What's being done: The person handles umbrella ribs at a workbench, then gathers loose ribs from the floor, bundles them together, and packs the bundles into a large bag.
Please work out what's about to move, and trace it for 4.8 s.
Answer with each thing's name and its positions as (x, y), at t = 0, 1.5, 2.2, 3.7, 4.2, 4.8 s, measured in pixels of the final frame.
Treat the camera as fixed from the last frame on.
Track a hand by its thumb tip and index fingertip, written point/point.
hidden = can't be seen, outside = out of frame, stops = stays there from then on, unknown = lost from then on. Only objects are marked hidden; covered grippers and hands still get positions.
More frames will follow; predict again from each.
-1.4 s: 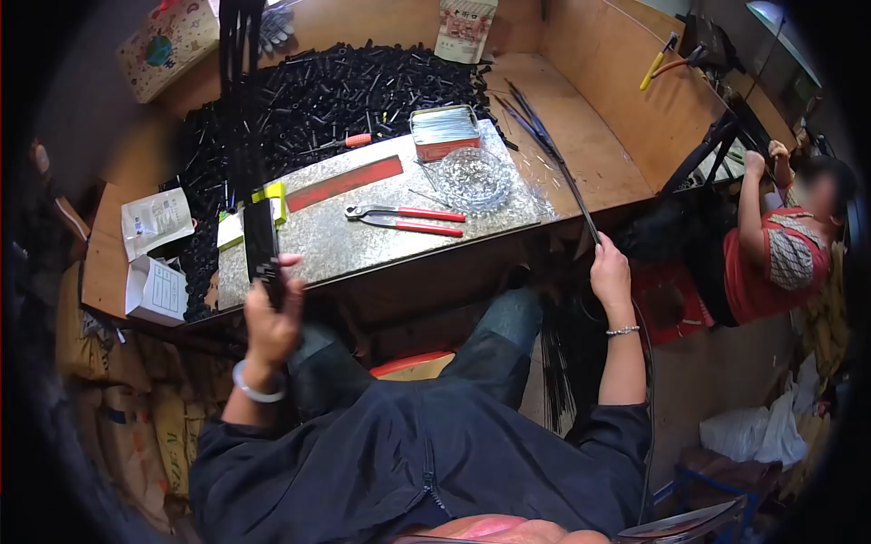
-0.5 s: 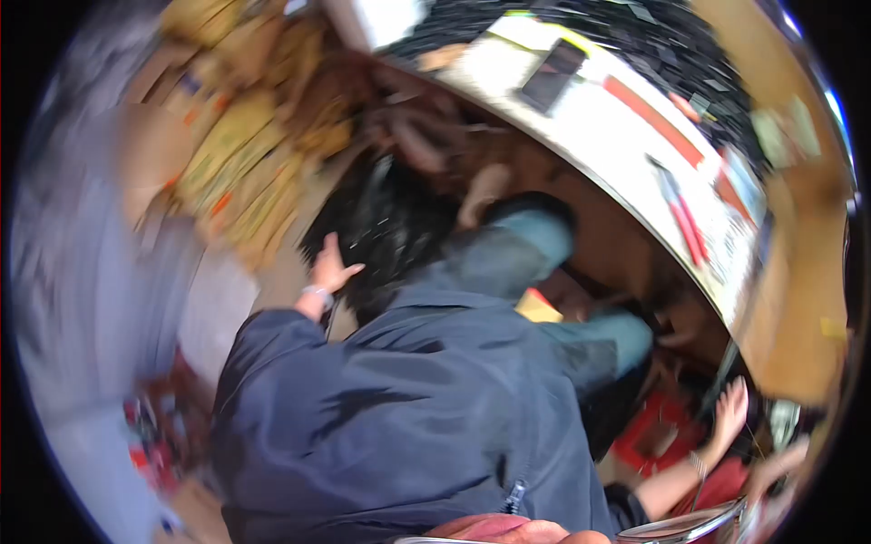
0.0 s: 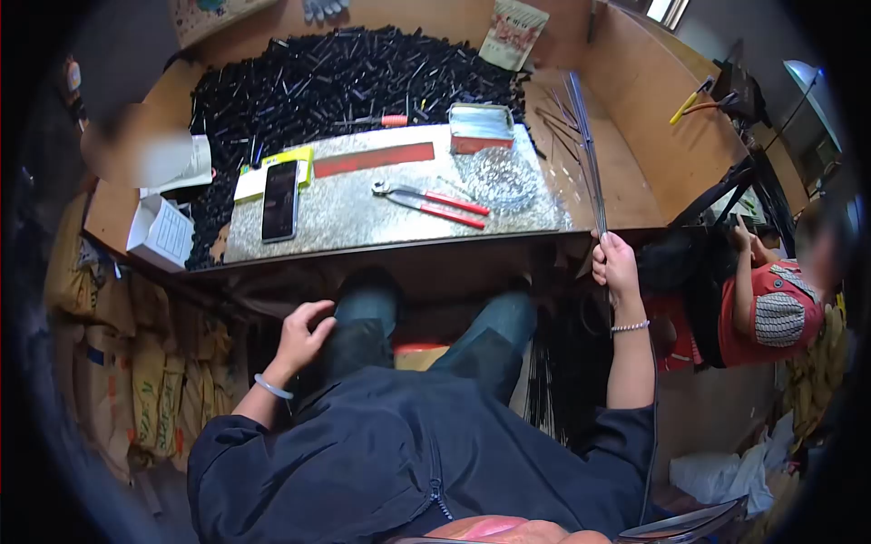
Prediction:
thin bunch of black umbrella ribs: (591, 170) (332, 157) (500, 58) (307, 189) (315, 200) (421, 194)
few loose hinged umbrella ribs: hidden (309, 136) (265, 173) (327, 180) (336, 187) (346, 112)
left hand: (331, 322)/(329, 305) (302, 148)/(260, 112) (246, 156)/(243, 131) (309, 186)/(319, 139) (338, 205)/(333, 170) (306, 132)/(309, 126)
right hand: (603, 234)/(591, 234) (393, 274)/(384, 235) (511, 193)/(502, 172) (360, 319)/(358, 274) (379, 322)/(361, 291) (472, 275)/(459, 281)

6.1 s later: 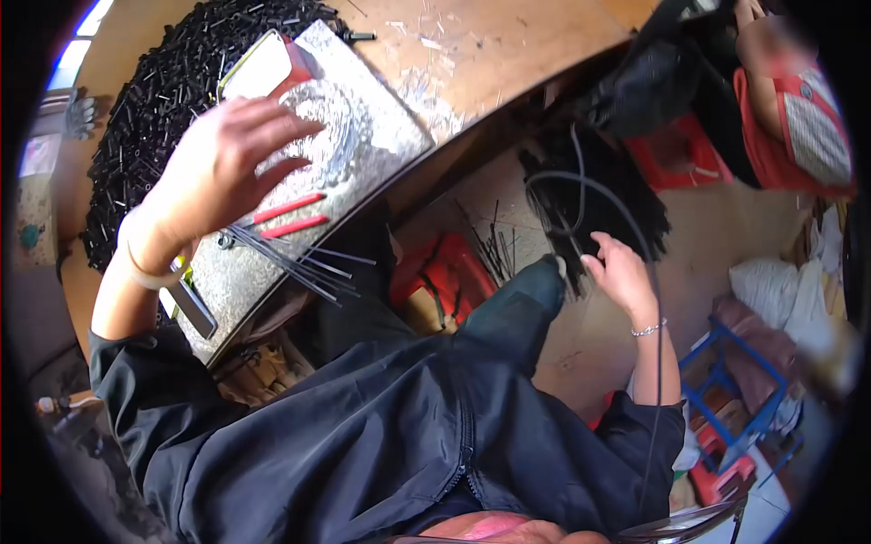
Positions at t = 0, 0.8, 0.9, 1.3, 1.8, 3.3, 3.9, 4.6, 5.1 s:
red plastic stool with woven seat pad: (442, 283) (424, 326) (429, 330) (429, 332) (428, 304) (553, 355) (523, 315) stops
left hand: (298, 160)/(313, 127) (452, 349)/(415, 348) (455, 347)/(414, 348) (453, 349)/(413, 351) (451, 353)/(422, 352) (584, 369)/(572, 383) (468, 369)/(467, 374) (396, 376)/(395, 377) (369, 285)/(367, 285)
right hand: (589, 259)/(598, 233) (620, 298)/(611, 273) (615, 303)/(606, 281) (541, 351)/(533, 334) (514, 382)/(505, 368) (465, 188)/(467, 182) (424, 183)/(429, 177) (446, 248)/(454, 247) (406, 204)/(408, 200)

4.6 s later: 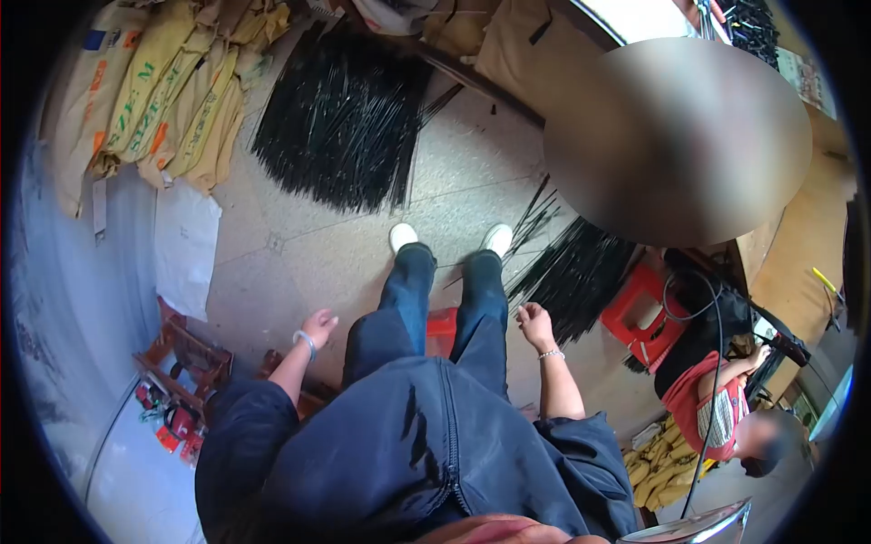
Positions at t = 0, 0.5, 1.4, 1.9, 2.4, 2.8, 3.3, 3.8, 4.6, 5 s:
large tan paper sack: (544, 54) (544, 54) (544, 54) (544, 54) (564, 67) (563, 65) (567, 68) (575, 70) (518, 150) (494, 189)
small black plastic piece: (493, 110) (493, 110) (474, 120) hidden hidden hidden hidden hidden hidden hidden
left hand: (336, 319)/(329, 309) (404, 201)/(398, 191) (436, 250)/(458, 178) (441, 220)/(449, 174) (451, 184)/(458, 164) (470, 150)/(470, 135) (487, 70)/(473, 55) (504, 42)/(500, 35) (427, 116)/(427, 112) (384, 127)/(386, 124)
right hand: (520, 307)/(521, 311) (515, 188)/(518, 186) (469, 123)/(470, 112) (419, 73)/(422, 67) (593, 136)/(598, 147) (602, 138)/(603, 140) (607, 137)/(604, 137) (624, 139)/(622, 139) (576, 234)/(577, 230) (581, 283)/(583, 273)

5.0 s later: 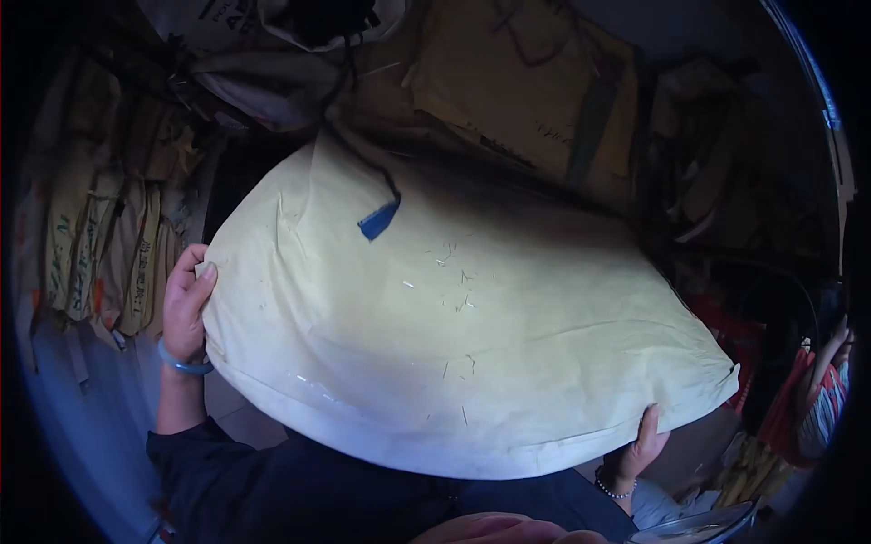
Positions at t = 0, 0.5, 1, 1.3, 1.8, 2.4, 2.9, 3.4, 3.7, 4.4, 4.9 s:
large tan paper sack: (456, 313) (469, 260) (398, 306) (264, 346) (263, 417) (273, 413) (278, 425) (264, 435) (263, 425) stops
left hand: (210, 261)/(219, 253) (289, 185)/(294, 189) (189, 293)/(193, 293) (153, 438)/(154, 433) (257, 401)/(246, 399) (317, 426)/(315, 425) (256, 498)/(244, 496) (255, 480)/(241, 476) (262, 447)/(249, 448) (310, 282)/(270, 259) (326, 269)/(299, 253)
right hand: (657, 405)/(655, 384) (673, 306)/(664, 289) (642, 284)/(638, 250) (328, 387)/(314, 382) (335, 447)/(332, 433) (287, 398)/(292, 390) (313, 388)/(319, 385) (298, 421)/(300, 414) (297, 380)/(296, 378) (325, 252)/(344, 242) (328, 245)/(329, 254)

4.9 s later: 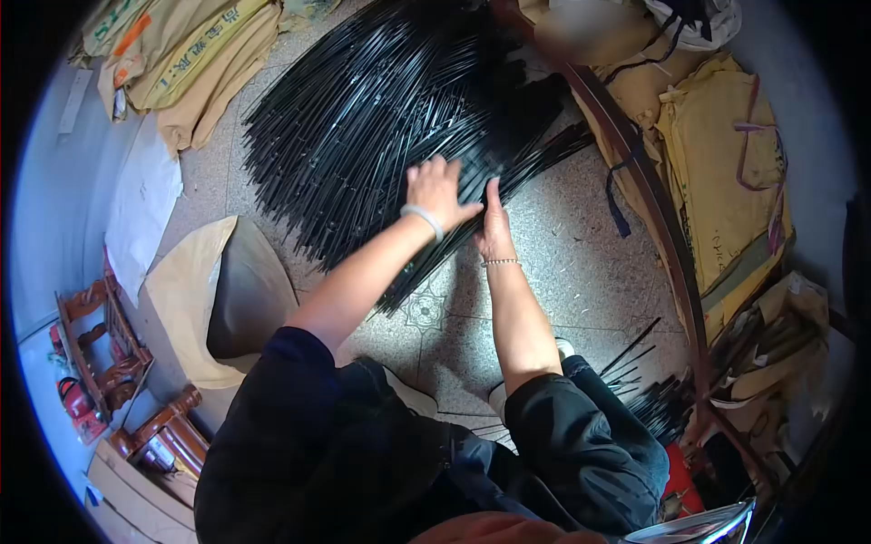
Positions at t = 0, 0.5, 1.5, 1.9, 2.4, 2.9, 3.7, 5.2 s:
thick bundle of black umbrella rib assemblies: (470, 204) (475, 247) (703, 510) (717, 536) (751, 526) (763, 419) (527, 285) (523, 286)
left hand: (474, 207)/(453, 161) (477, 270)/(451, 220) (624, 458)/(714, 296) (676, 459)/(724, 318) unknown
right hand: (495, 180)/(472, 186) (482, 236)/(468, 232) (589, 380)/(592, 276) (599, 348)/(609, 296) (600, 332)/(630, 262) (587, 319)/(598, 234) (523, 297)/(530, 305) (499, 158)/(493, 162)

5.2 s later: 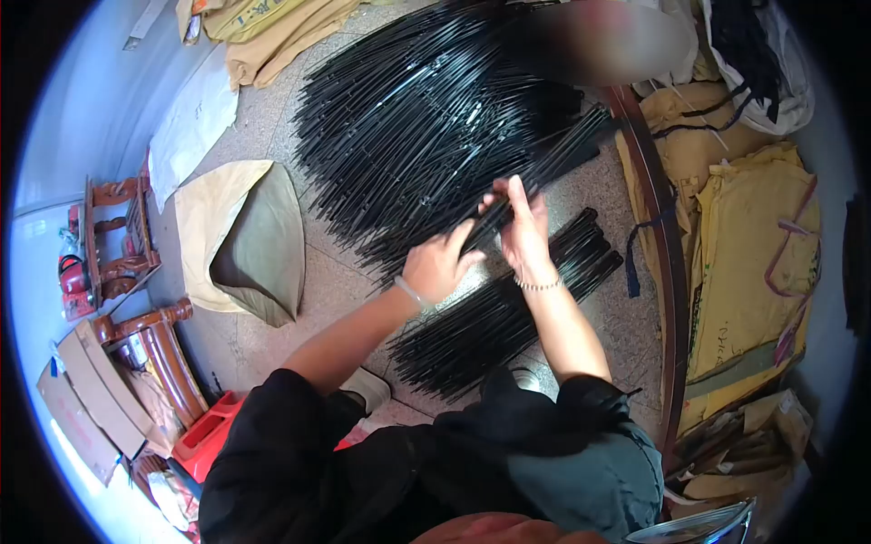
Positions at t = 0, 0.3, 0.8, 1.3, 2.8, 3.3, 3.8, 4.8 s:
thick bundle of black umbrella rib assemblies: (501, 310) (509, 321) (511, 314) (504, 314) (607, 333) (591, 251) (284, 296) (265, 322)
small bundle of black umbrella rib assemblies: (501, 204) (522, 307) hidden hidden hidden hidden hidden hidden
left hand: (480, 254)/(469, 217) (491, 308)/(486, 296) (467, 220)/(464, 212) (482, 303)/(485, 277) (529, 396)/(531, 290) (523, 343)/(522, 262) (277, 301)/(303, 283) (186, 329)/(172, 307)
right hand: (515, 180)/(511, 182) (561, 279)/(547, 283) (544, 292)/(533, 297) (548, 325)/(565, 325) (538, 374)/(579, 310) (509, 331)/(538, 270) (300, 289)/(317, 262) (255, 298)/(265, 325)

